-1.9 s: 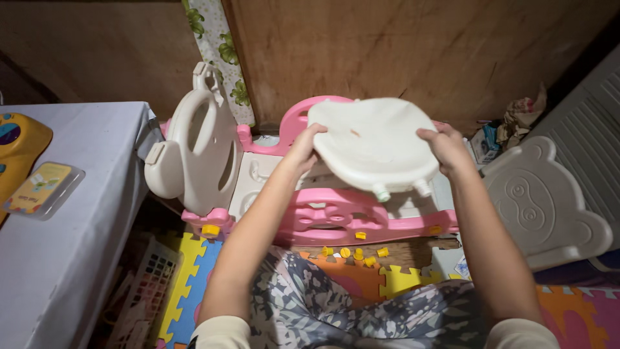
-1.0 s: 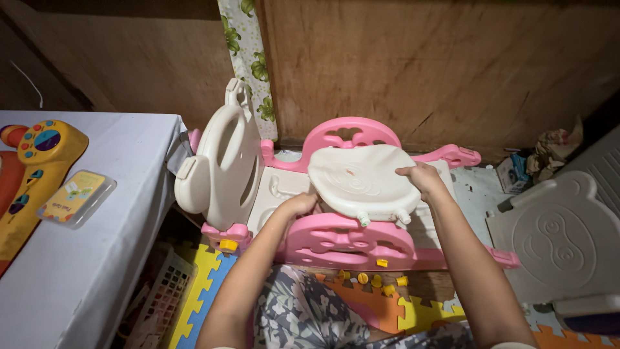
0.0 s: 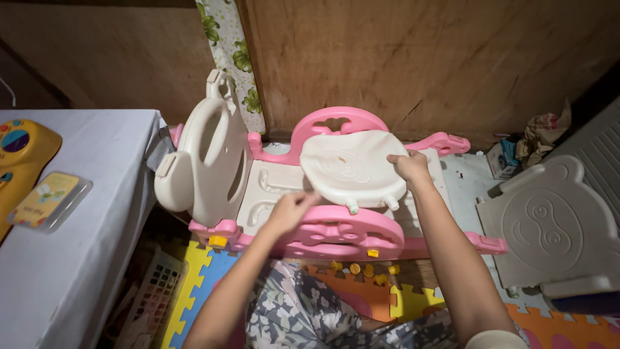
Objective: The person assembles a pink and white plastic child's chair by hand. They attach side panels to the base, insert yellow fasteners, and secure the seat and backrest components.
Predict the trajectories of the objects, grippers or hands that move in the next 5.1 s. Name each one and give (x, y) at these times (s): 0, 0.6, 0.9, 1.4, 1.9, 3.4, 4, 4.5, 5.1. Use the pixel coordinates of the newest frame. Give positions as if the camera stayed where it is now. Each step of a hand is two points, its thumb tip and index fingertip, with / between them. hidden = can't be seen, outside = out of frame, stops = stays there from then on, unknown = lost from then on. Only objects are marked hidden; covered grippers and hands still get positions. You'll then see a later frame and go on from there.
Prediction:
white plastic seat: (354, 169) (372, 171) (384, 169) (369, 179) (375, 168) (373, 165) stops
pink and white plastic chair frame: (295, 190) (308, 190) (319, 192) stops
left hand: (316, 198)/(308, 205) (343, 225)/(327, 214) (365, 226)/(343, 215) (373, 210)/(354, 212) (338, 161)/(340, 165) (342, 181)/(335, 203) (368, 211)/(353, 210) stops
right hand: (389, 157)/(396, 153) (408, 158)/(414, 155) (423, 156)/(428, 156) (405, 168)/(407, 170) (415, 161)/(417, 155) (404, 158)/(412, 151) (402, 158)/(408, 149) (399, 163)/(409, 151) (397, 169)/(402, 159)

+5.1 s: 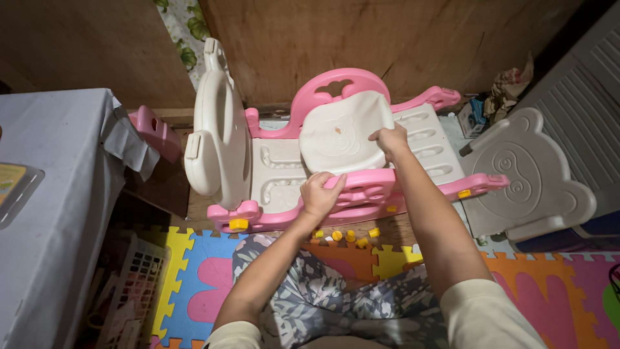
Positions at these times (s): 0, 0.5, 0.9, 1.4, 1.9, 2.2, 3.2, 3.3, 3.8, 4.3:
left hand: (344, 177)/(333, 178) (345, 177)/(335, 178) (344, 178)/(334, 179) (340, 177)/(333, 181) (344, 180)/(336, 184) (347, 183)/(336, 182) (331, 195)/(332, 182) (329, 193)/(327, 182) (321, 183)/(316, 175) (321, 187)/(303, 176)
right hand: (372, 136)/(376, 127) (375, 133)/(381, 121) (375, 135)/(387, 120) (372, 135)/(377, 127) (371, 141)/(381, 127) (369, 141)/(381, 127) (367, 150)/(379, 142) (366, 151)/(375, 146) (361, 154)/(369, 154) (367, 157)/(379, 141)

